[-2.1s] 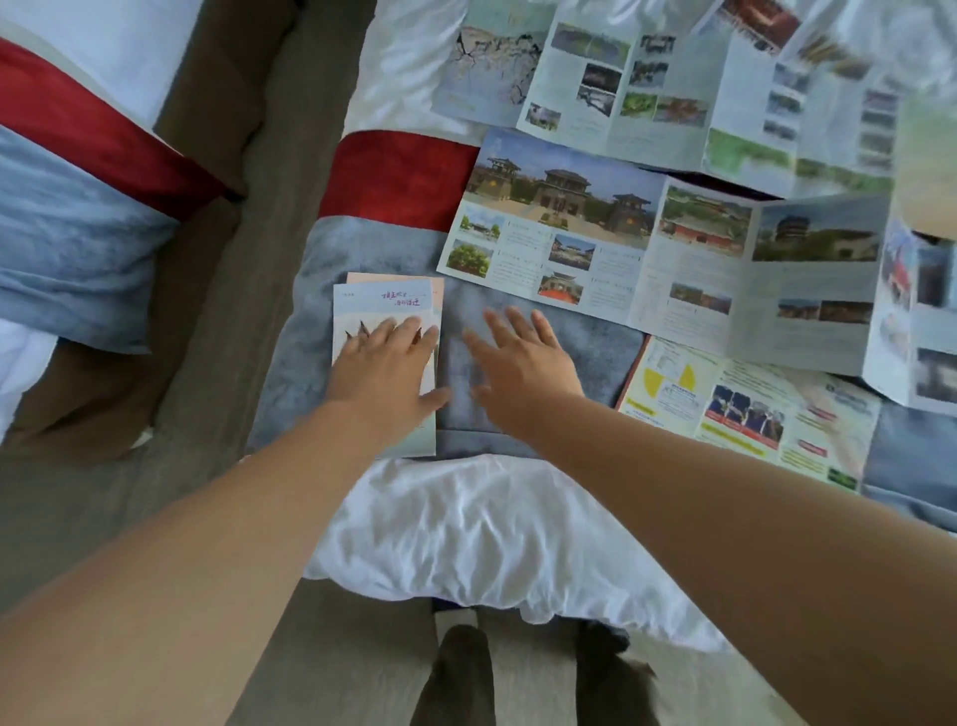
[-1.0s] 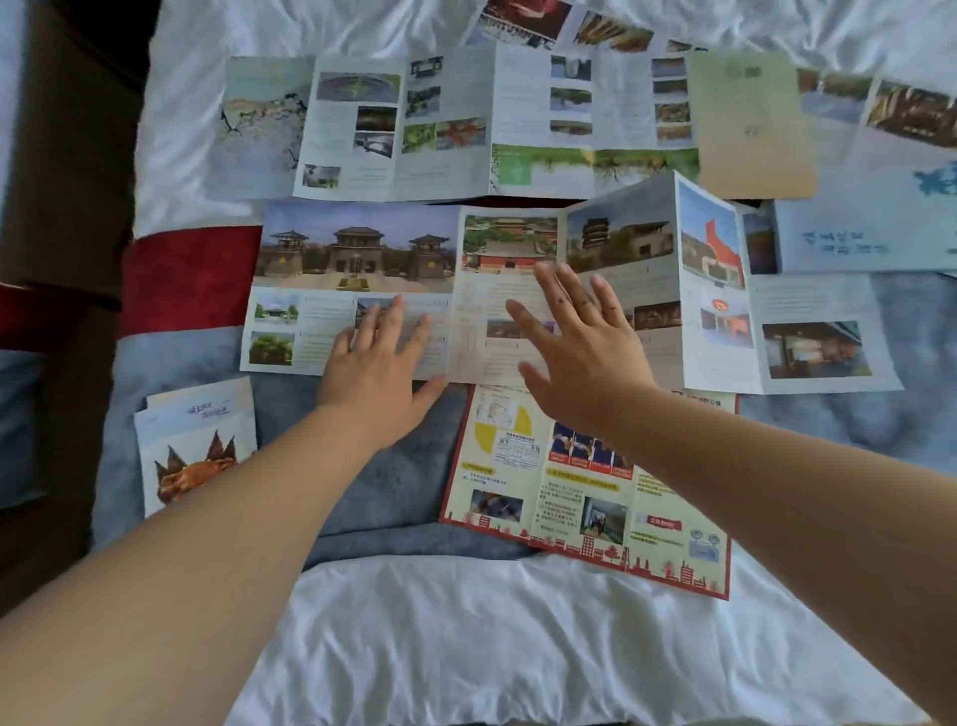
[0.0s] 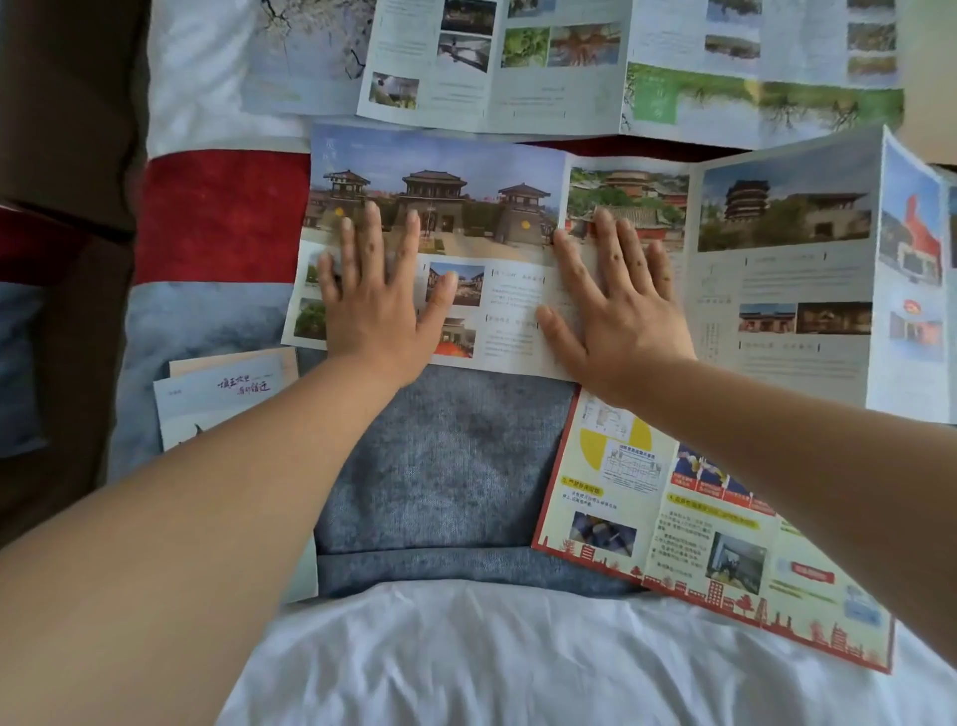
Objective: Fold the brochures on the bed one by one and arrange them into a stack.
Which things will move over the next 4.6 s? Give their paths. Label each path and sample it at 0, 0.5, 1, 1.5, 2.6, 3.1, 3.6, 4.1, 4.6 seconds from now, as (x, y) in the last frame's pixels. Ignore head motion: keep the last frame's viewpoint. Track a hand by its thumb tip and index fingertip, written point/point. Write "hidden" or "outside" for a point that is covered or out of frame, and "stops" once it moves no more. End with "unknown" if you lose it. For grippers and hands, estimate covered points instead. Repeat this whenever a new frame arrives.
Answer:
brochure with horse statue cover: (650, 269) (661, 284) (679, 299) (696, 303) (729, 315) (741, 318) (810, 324) (888, 329) (852, 327)
left hand: (448, 275)/(406, 211) (430, 274)/(409, 226) (405, 305)/(321, 250) (409, 278)/(350, 188) (575, 343)/(537, 275) (604, 323)/(559, 258) (791, 340)/(736, 242) outside/(940, 290) outside/(920, 286)
right hand: (546, 301)/(571, 226) (535, 323)/(541, 252) (566, 341)/(585, 262) (600, 349)/(628, 272) (848, 339)/(858, 264) (833, 360)/(890, 268) (846, 369)/(956, 266) outside outside

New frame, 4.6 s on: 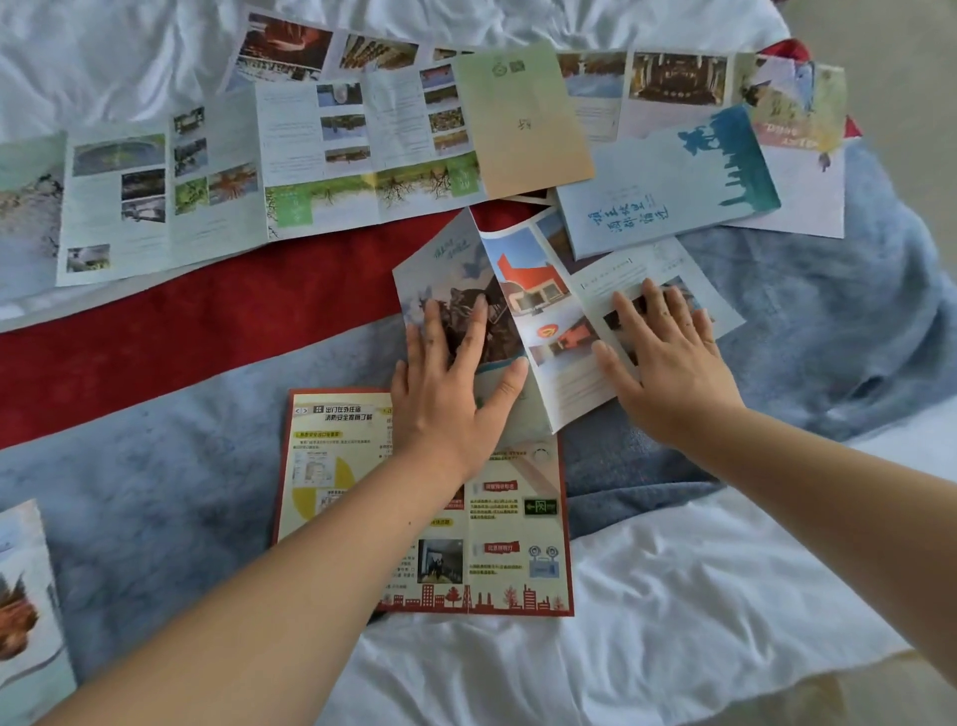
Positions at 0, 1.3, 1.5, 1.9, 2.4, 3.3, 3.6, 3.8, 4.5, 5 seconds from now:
brochure with horse statue cover: (546, 322) (545, 299) (549, 306) (542, 318) (483, 328) outside outside outside outside outside
left hand: (519, 361)/(477, 296) (572, 351)/(550, 285) (579, 348)/(560, 291) (558, 369)/(558, 313) (459, 333)/(432, 283) outside outside outside outside outside
right hand: (602, 341)/(624, 288) (657, 345)/(651, 288) (643, 356)/(639, 292) (585, 396)/(586, 327) (558, 414)/(532, 339) (71, 621)/outside outside outside (12, 679)/(11, 586) (31, 602)/(19, 526)

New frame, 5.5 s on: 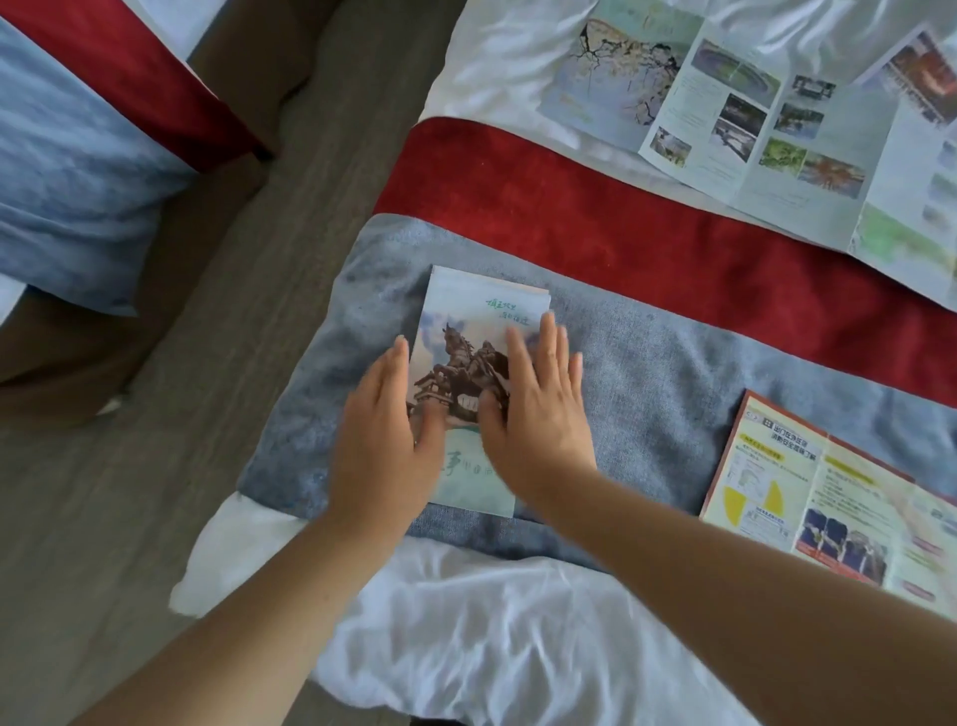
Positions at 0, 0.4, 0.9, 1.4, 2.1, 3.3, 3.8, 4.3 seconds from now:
brochure with horse statue cover: (476, 389) (463, 388) (458, 387) (467, 383) (474, 383) (444, 375) stops
red fire safety brochure: (845, 524) (845, 524) (845, 524) (845, 524) (845, 524) (847, 570) (883, 593) (920, 595)
left hand: (432, 395)/(395, 334) (513, 536)/(418, 470) (491, 498)/(398, 436) (451, 468)/(401, 402) (463, 393)/(458, 338) (799, 544)/(762, 464) (872, 572)/(781, 477) outside/(871, 493)
right hand: (491, 388)/(517, 321) (481, 311)/(496, 256) (475, 321)/(479, 273) (486, 324)/(492, 270) (484, 426)/(501, 369) (923, 613)/outside outside (949, 623)/outside

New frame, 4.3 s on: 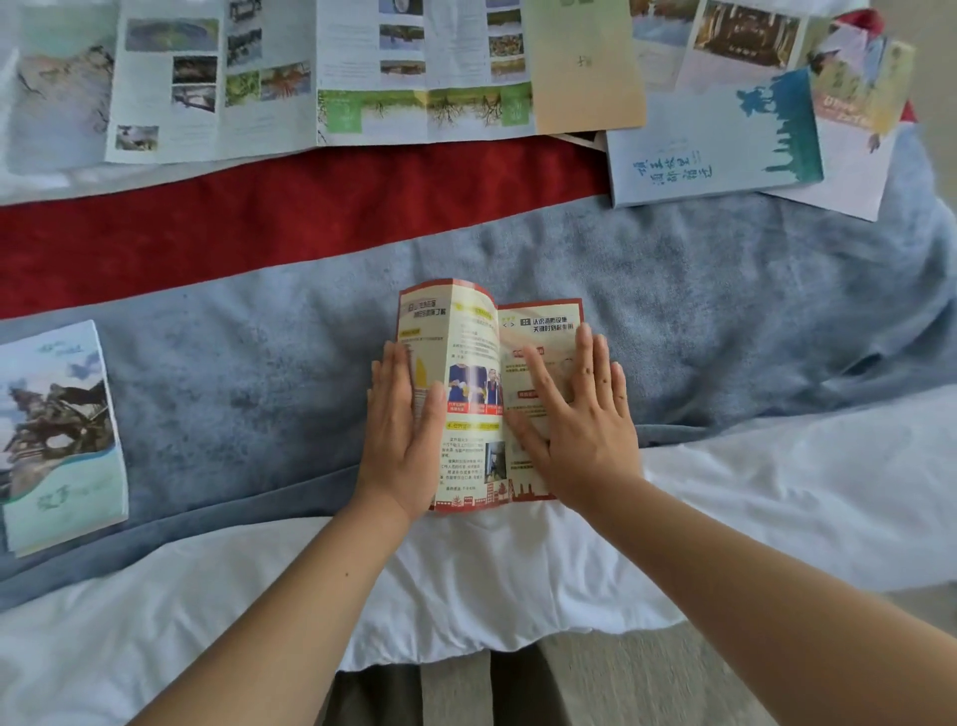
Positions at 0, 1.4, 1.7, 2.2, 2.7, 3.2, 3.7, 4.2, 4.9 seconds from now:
red fire safety brochure: (486, 397) (652, 401) (627, 407) (570, 404) (447, 385) (342, 385) (280, 399) (325, 391) (389, 385)
left hand: (437, 383)/(399, 341) (638, 451)/(631, 391) (591, 412)/(557, 352) (551, 399)/(497, 344) (433, 372)/(384, 334) (373, 361)/(387, 327) (296, 385)/(279, 337) (330, 368)/(318, 327) (390, 350)/(396, 330)
right hand: (516, 406)/(535, 343) (745, 360)/(748, 329) (654, 422)/(682, 362) (589, 420)/(618, 362) (479, 395)/(518, 337) (369, 407)/(394, 345) (298, 420)/(324, 356) (411, 394)/(437, 342) (441, 384)/(469, 335)

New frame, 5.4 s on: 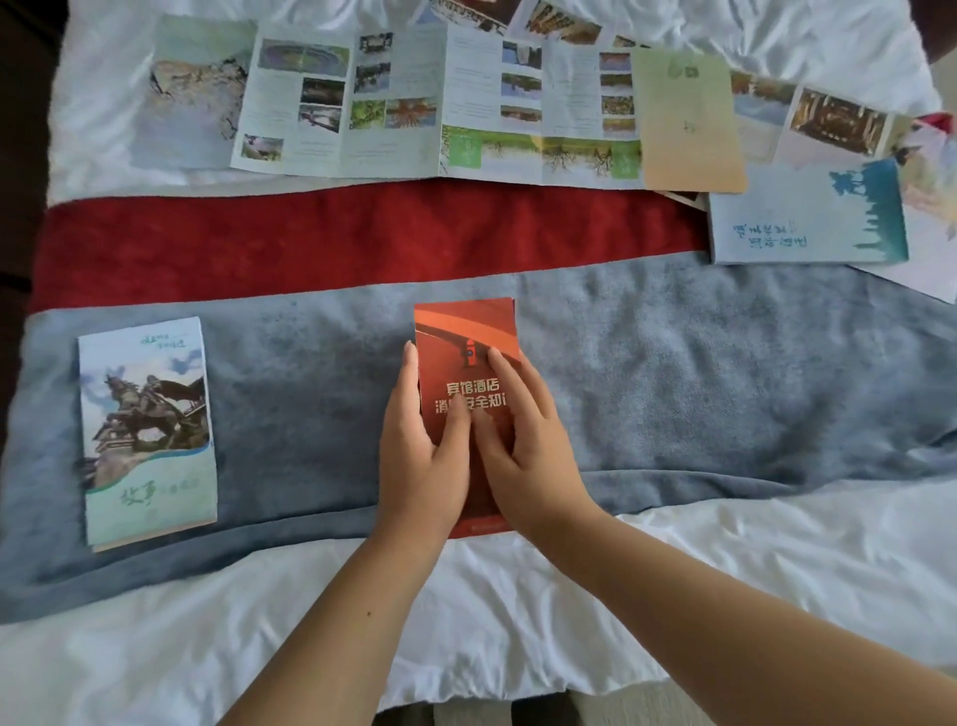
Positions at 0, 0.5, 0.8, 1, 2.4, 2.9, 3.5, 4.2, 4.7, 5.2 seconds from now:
red fire safety brochure: (471, 412) (394, 421) (396, 417) (394, 417) (411, 424) (410, 420) (204, 411) (142, 434) (137, 439) (147, 435)
left hand: (456, 392)/(417, 341) (375, 408)/(356, 362) (395, 421)/(379, 370) (386, 425)/(369, 370) (397, 427)/(393, 383) (400, 425)/(396, 379) (157, 384)/(125, 321) (131, 477)/(112, 403) (157, 493)/(117, 391) (160, 491)/(142, 387)
right hand: (481, 408)/(487, 351) (395, 435)/(382, 378) (403, 434)/(390, 376) (400, 432)/(395, 374) (414, 454)/(425, 395) (417, 445)/(424, 388) (209, 466)/(209, 377) (149, 496)/(148, 399) (159, 507)/(138, 394) (161, 502)/(149, 391)

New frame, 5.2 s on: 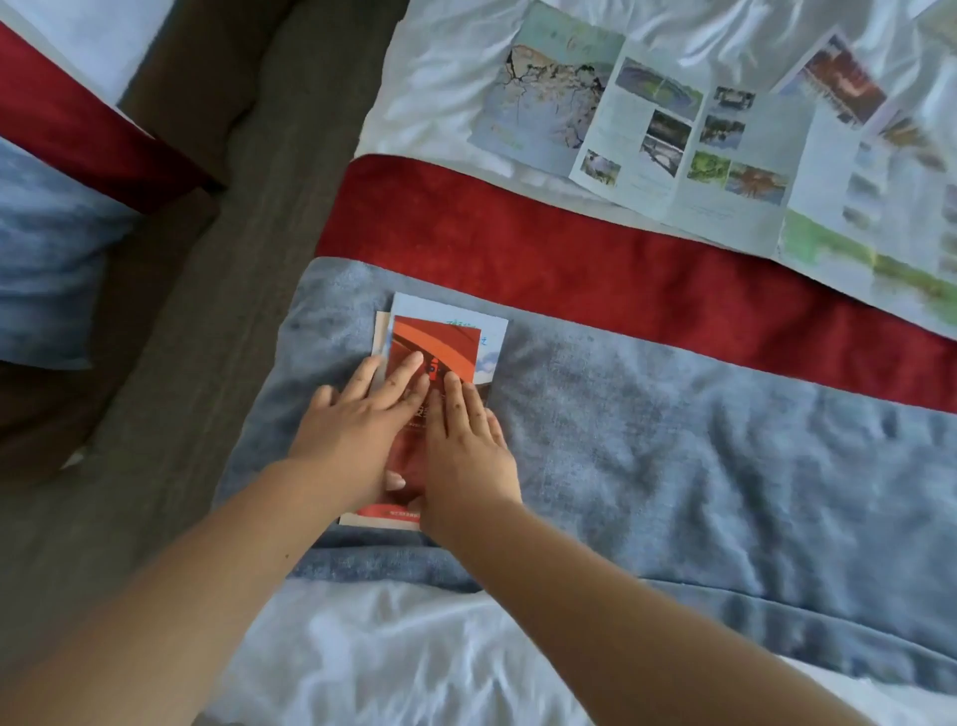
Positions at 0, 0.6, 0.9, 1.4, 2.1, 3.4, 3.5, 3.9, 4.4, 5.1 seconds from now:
red fire safety brochure: (422, 416) (403, 391) stops
green brochure with blossom cover: (792, 172) (792, 172) (774, 190) (806, 317) (821, 374) (827, 372) (854, 377) (924, 400) (917, 408) outside
left hand: (410, 475)/(428, 366) (581, 280)/(573, 221) (647, 168)/(636, 115) (670, 285)/(658, 217) (690, 347)/(608, 270) (741, 310)/(673, 247) (774, 317)/(716, 248) (900, 371)/(874, 291) (877, 416)/(851, 333) outside/(944, 339)
right hand: (412, 487)/(440, 374) (699, 321)/(716, 247) (820, 275)/(843, 214) (879, 415)/(870, 369) (856, 432)/(853, 385) (728, 355)/(742, 301) (744, 361)/(745, 313) (904, 411)/(895, 365) outside outside

